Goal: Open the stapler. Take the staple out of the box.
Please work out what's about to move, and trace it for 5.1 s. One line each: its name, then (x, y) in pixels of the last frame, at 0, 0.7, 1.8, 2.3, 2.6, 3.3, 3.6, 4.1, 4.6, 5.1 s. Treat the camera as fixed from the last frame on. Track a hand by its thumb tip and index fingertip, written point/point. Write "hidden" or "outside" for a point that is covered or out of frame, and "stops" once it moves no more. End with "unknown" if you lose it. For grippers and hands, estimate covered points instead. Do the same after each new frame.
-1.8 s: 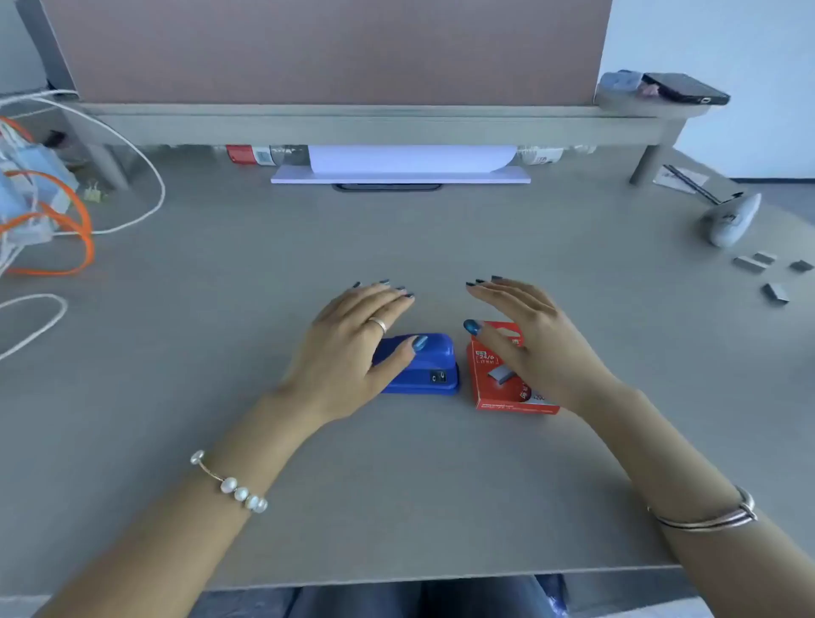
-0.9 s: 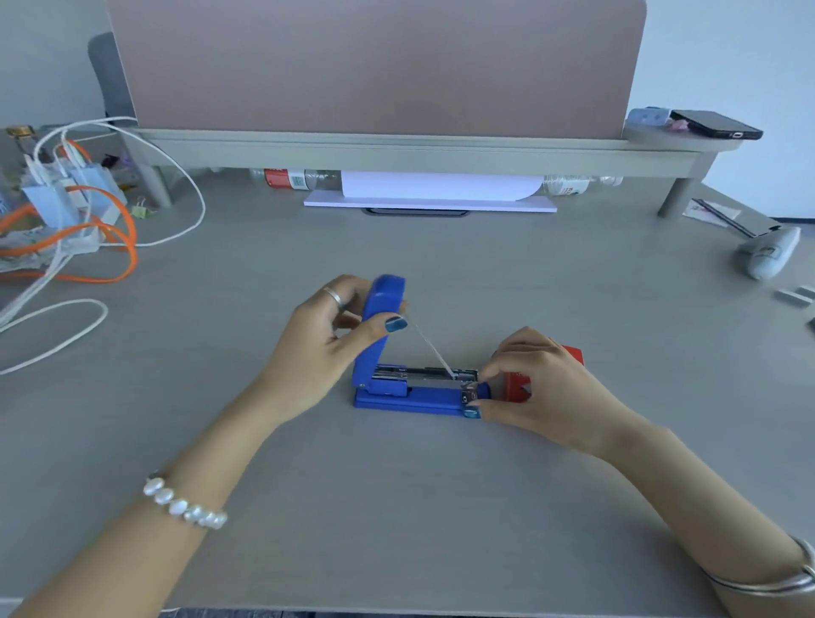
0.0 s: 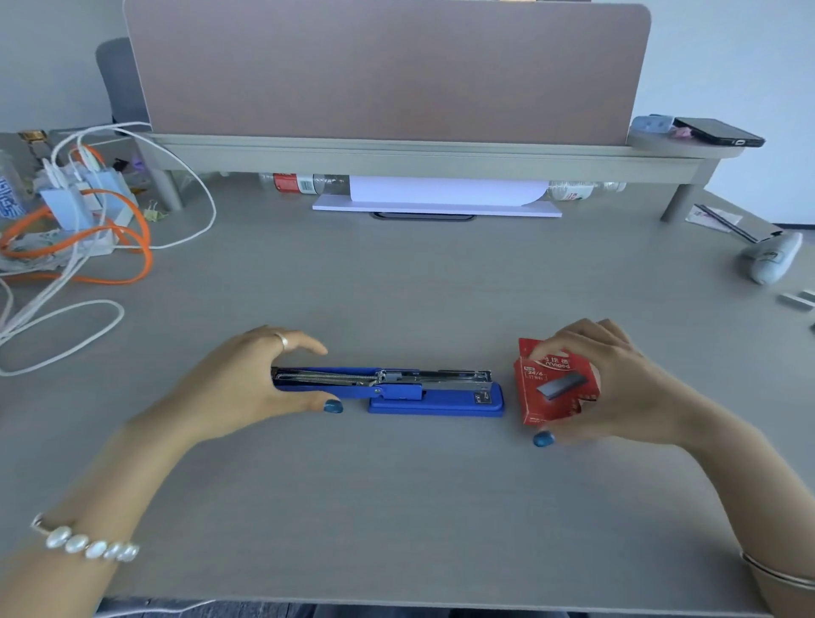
blue stapler: (407, 394) (448, 397) stops
red staple box: (556, 381) (529, 345) (534, 337) (535, 352) (534, 354) (537, 346) (531, 348) (529, 350) (526, 353) (560, 332)
silver staple strip: hidden hidden hidden hidden hidden (513, 329) (509, 308) (514, 320) (515, 326) (474, 297)
left hand: (341, 415)/(336, 358) (501, 359)/(521, 340) (511, 339)/(510, 346) (498, 351)/(489, 367) (497, 358)/(496, 372) (491, 325)/(497, 329) (495, 319)/(499, 306) (512, 342)/(510, 320) (516, 350)/(508, 325) (463, 291)/(462, 294)
right hand: (538, 445)/(527, 363) (532, 371)/(512, 341) (539, 367)/(525, 350) (528, 381)/(526, 372) (531, 378)/(514, 361) (534, 371)/(521, 352) (535, 372)/(518, 351) (543, 375)/(516, 352) (533, 380)/(518, 355) (567, 348)/(547, 319)

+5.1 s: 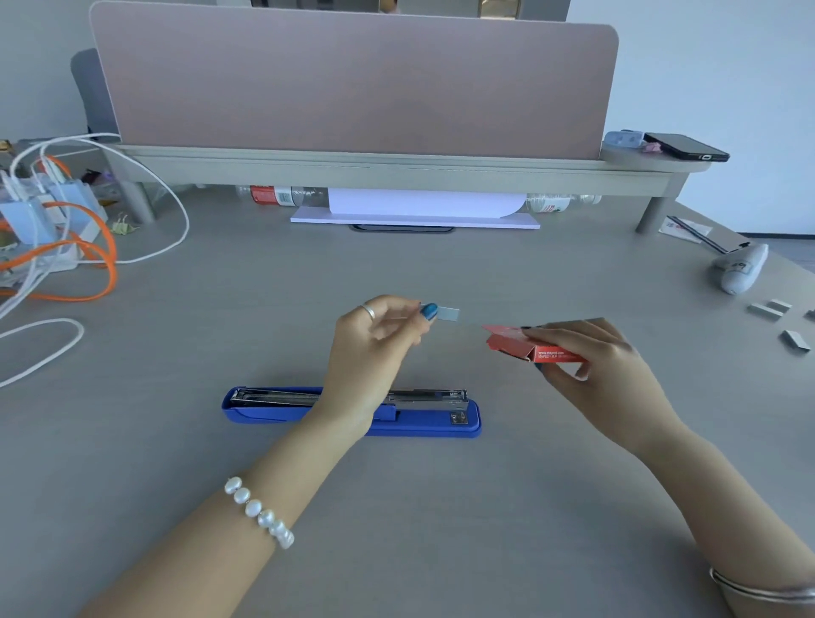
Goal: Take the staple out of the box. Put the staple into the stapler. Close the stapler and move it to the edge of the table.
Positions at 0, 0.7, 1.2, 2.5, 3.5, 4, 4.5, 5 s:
blue stapler: (392, 414) (392, 414) (392, 414) (392, 414) (405, 398) (408, 402) stops
red staple box: (535, 347) (533, 372) (524, 365) (524, 365) (524, 365) (524, 365) (524, 365) (528, 374)
silver staple strip: (446, 313) (429, 316) (473, 346) (435, 397) hidden hidden hidden hidden
left hand: (435, 308)/(434, 311) (412, 308)/(417, 316) (451, 332)/(460, 345) (344, 417)/(356, 362) (421, 386)/(430, 346) (435, 401)/(436, 364) (429, 407)/(438, 376) (420, 414)/(430, 384)
right hand: (543, 363)/(522, 334) (527, 416)/(507, 369) (489, 363)/(475, 335) (468, 403)/(460, 409) (461, 415)/(458, 365) (469, 403)/(452, 379) (470, 399)/(454, 391) (497, 419)/(495, 355)

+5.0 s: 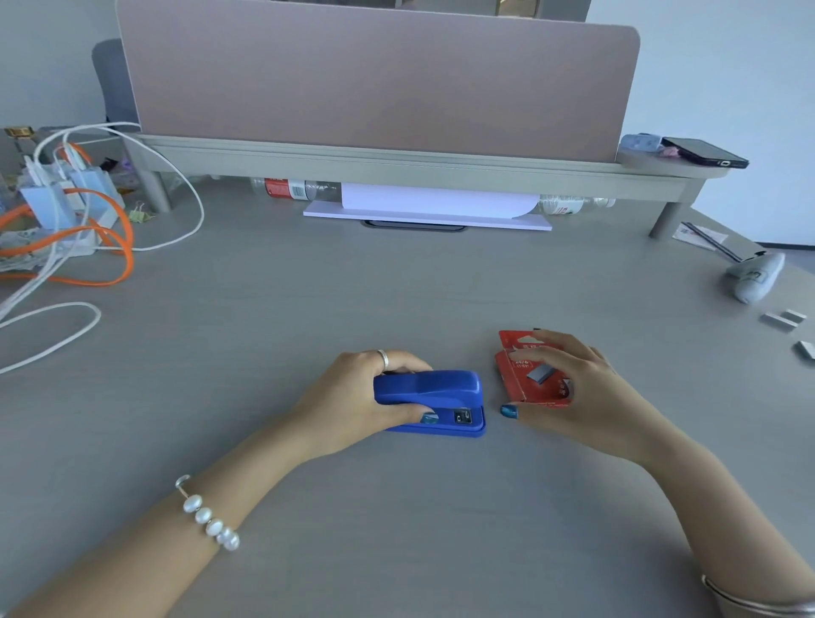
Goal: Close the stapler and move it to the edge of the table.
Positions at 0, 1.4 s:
blue stapler: (420, 400) (411, 221)
red staple box: (537, 373) (482, 221)
left hand: (428, 409)/(440, 379) (415, 225)/(415, 210)
right hand: (504, 417)/(505, 353) (463, 243)/(463, 224)

